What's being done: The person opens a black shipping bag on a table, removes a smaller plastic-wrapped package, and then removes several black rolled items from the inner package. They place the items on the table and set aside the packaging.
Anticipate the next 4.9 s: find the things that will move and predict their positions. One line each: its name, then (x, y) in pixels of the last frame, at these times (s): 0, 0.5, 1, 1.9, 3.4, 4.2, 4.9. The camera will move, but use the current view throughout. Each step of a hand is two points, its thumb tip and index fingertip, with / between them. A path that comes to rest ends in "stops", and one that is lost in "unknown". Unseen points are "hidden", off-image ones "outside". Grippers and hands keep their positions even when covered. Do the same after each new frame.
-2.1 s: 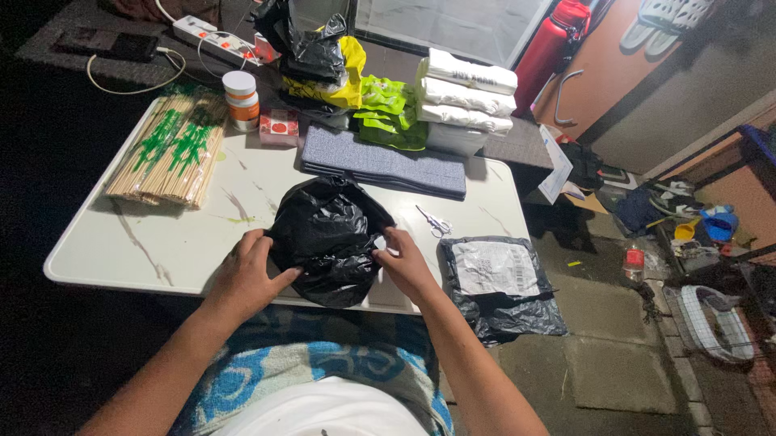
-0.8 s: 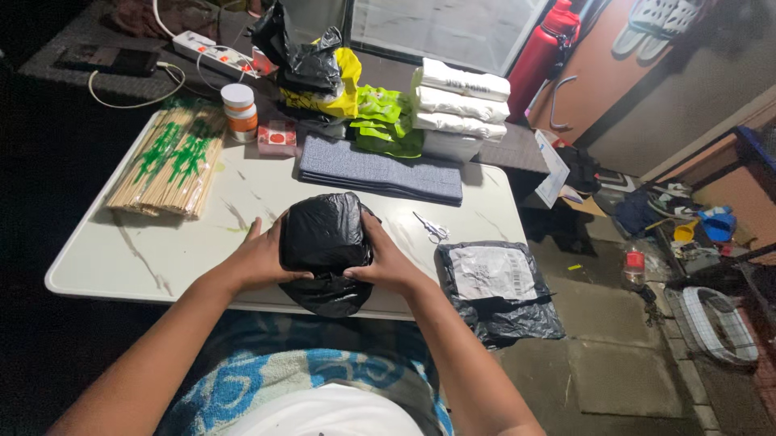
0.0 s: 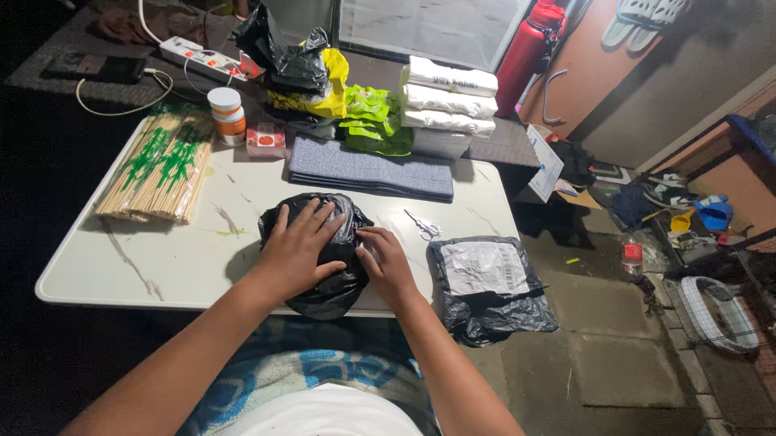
black plastic shipping bag: (320, 257) (320, 256) (315, 259) (315, 263) (303, 264) (291, 277) (300, 266)
green-labelled pack of black rolls: hidden (324, 213) (324, 213) (324, 213) (314, 230) (292, 246) (401, 230)
left hand: (341, 267)/(343, 214) (320, 253)/(307, 234) (311, 256)/(312, 240) (277, 270)/(305, 250) (279, 215)/(292, 219) (257, 227)/(269, 221) (260, 243)/(256, 218)
right hand: (359, 249)/(359, 233) (360, 251)/(362, 239) (359, 254)/(354, 235) (362, 263)/(353, 253) (336, 282)/(339, 228) (332, 275)/(306, 240) (409, 259)/(400, 230)

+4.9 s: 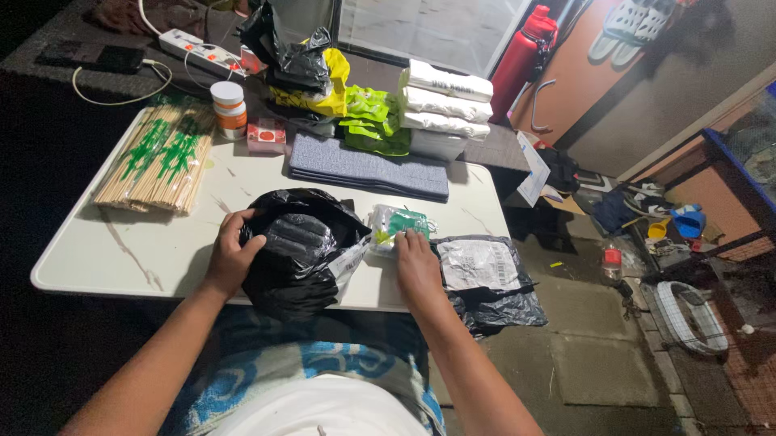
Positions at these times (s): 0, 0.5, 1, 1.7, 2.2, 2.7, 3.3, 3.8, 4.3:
black plastic shipping bag: (301, 262) (297, 262) (300, 263) (309, 253) (309, 253) (301, 254) (289, 263) (286, 260) (289, 245)
green-labelled pack of black rolls: (298, 239) (301, 232) (310, 232) (405, 213) (405, 222) stops
green-labelled pack of black rolls: hidden hidden hidden hidden hidden hidden (302, 240) (306, 226) (391, 166)
left hand: (262, 238)/(258, 213) (272, 245)/(260, 209) (274, 248)/(262, 209) (268, 246)/(259, 207) (271, 249)/(261, 208) (268, 249)/(260, 207) (250, 243)/(238, 202) (251, 242)/(232, 192) (246, 242)/(226, 190)
right hand: (407, 258)/(399, 229) (317, 243)/(332, 216) (323, 243)/(333, 225) (390, 225)/(400, 213) (390, 250)/(383, 223) (321, 252)/(337, 225) (324, 260)/(326, 245) (321, 251)/(328, 229) (418, 178)/(425, 153)

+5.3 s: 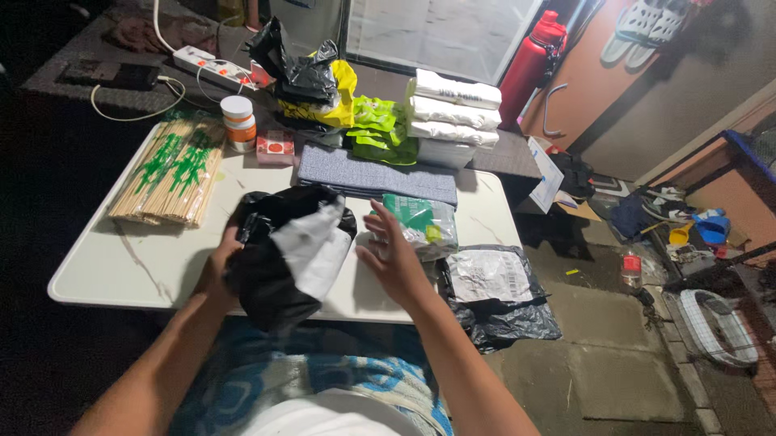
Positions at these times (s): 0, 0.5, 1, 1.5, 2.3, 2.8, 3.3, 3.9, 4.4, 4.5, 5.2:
black plastic shipping bag: (291, 254) (266, 226) (298, 211) (296, 229) (296, 232) (286, 253) (281, 259) (284, 260) (284, 260) (284, 260) (281, 240)
left hand: (253, 248)/(256, 209) (244, 220)/(270, 193) (245, 216)/(250, 208) (254, 264)/(251, 185) (287, 259)/(295, 232) (291, 266)/(292, 229) (285, 273)/(271, 222) (268, 259)/(243, 219) (268, 260)/(238, 215) (269, 263)/(240, 220) (266, 228)/(263, 228)
right hand: (359, 251)/(372, 208) (346, 224)/(346, 201) (359, 242)/(356, 201) (350, 249)/(332, 222) (297, 238)/(320, 202) (292, 270)/(310, 230) (280, 254)/(294, 216) (301, 252)/(331, 219) (310, 253)/(333, 221) (310, 255)/(332, 222) (309, 248)/(356, 207)

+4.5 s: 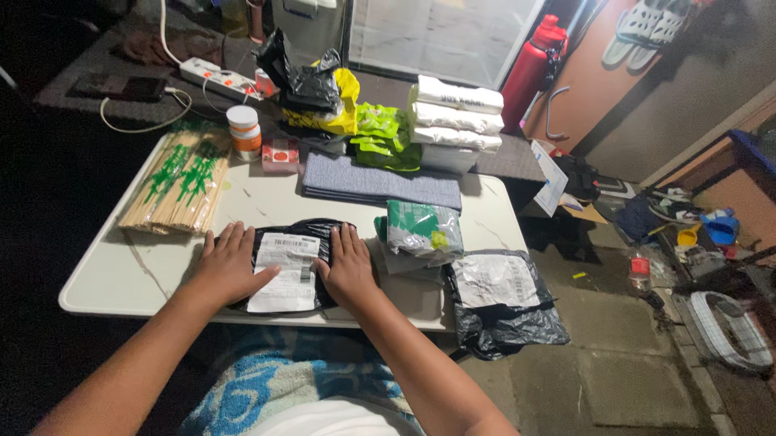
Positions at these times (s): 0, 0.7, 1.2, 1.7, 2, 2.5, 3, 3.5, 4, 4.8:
black plastic shipping bag: (291, 266) (288, 247) (300, 241) (302, 269) (307, 270) (295, 274) (305, 264) (304, 267) (293, 276) (283, 282)
left hand: (276, 270)/(247, 228) (273, 235)/(270, 235) (274, 233)/(280, 237) (251, 234)/(282, 235) (267, 232)/(278, 248) (280, 261)/(289, 248) (301, 276)/(300, 241) (303, 278)/(297, 240) (290, 283)/(265, 252) (281, 270)/(291, 260)
right hand: (316, 261)/(337, 228) (315, 254)/(360, 213) (333, 251)/(326, 250) (353, 251)/(347, 244) (358, 248)/(344, 229) (301, 264)/(306, 227) (304, 284)/(314, 244) (306, 285)/(313, 248) (300, 294)/(305, 266) (308, 313)/(301, 258)

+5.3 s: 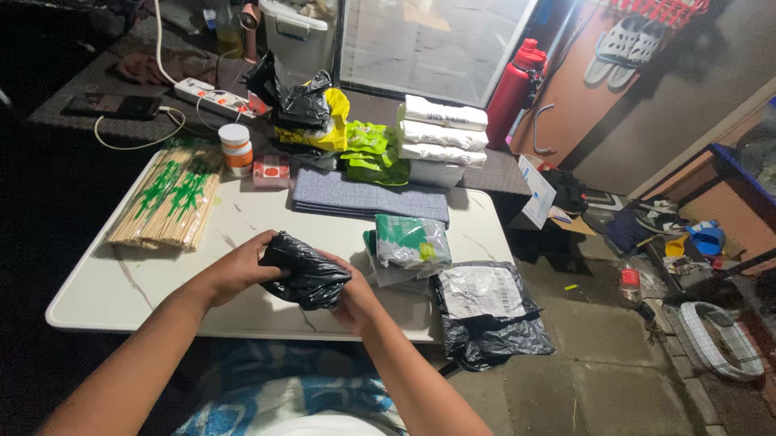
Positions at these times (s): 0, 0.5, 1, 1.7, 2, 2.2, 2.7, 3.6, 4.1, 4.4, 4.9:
black plastic shipping bag: (304, 271) (301, 261) (304, 262) (305, 280) (305, 280) (304, 278) (301, 279) (306, 78) (289, 69) (297, 65) (292, 94)
left hand: (284, 275)/(290, 244) (276, 265)/(278, 234) (288, 255)/(300, 242) (315, 263)/(320, 237) (322, 265)/(319, 230) (321, 262)/(318, 229) (311, 253)/(302, 220) (284, 223)/(267, 194) (292, 106)/(282, 81) (296, 107)/(284, 78) (296, 139)/(291, 106)
right hand: (322, 275)/(314, 251) (316, 268)/(316, 257) (295, 316)/(293, 269) (283, 342)/(286, 295) (287, 347)/(280, 301) (289, 349)/(280, 302) (307, 288)/(318, 256) (324, 88)/(336, 74) (307, 87)/(318, 75) (313, 81)/(323, 70) (307, 108)/(320, 99)

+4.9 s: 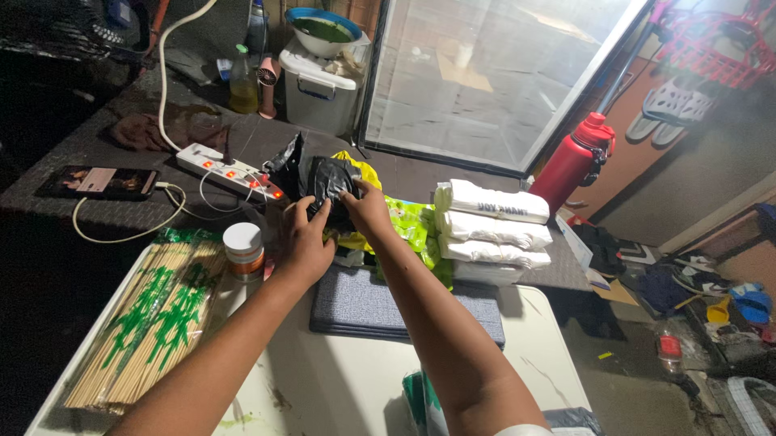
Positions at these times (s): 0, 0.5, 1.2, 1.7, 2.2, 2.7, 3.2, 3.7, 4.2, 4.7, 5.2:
green-labelled pack of black rolls: (429, 402) (429, 402) (429, 402) (429, 402) (468, 396) (427, 422) outside outside outside outside outside
left hand: (330, 238)/(327, 201) (335, 232)/(329, 193) (343, 239)/(338, 196) (402, 369)/(401, 330) (458, 430)/(443, 358) outside/(409, 399) (365, 426)/(359, 395) (355, 418)/(364, 409) (336, 398)/(351, 401) (321, 398)/(348, 398) outside/(352, 391)
right hand: (341, 192)/(356, 179) (347, 187)/(361, 170) (380, 201)/(387, 187) (476, 307)/(472, 285) (494, 395)/(510, 361) outside/(471, 432) outside/(442, 398) outside/(430, 407) outside/(417, 413) outside/(426, 414) outside/(431, 399)

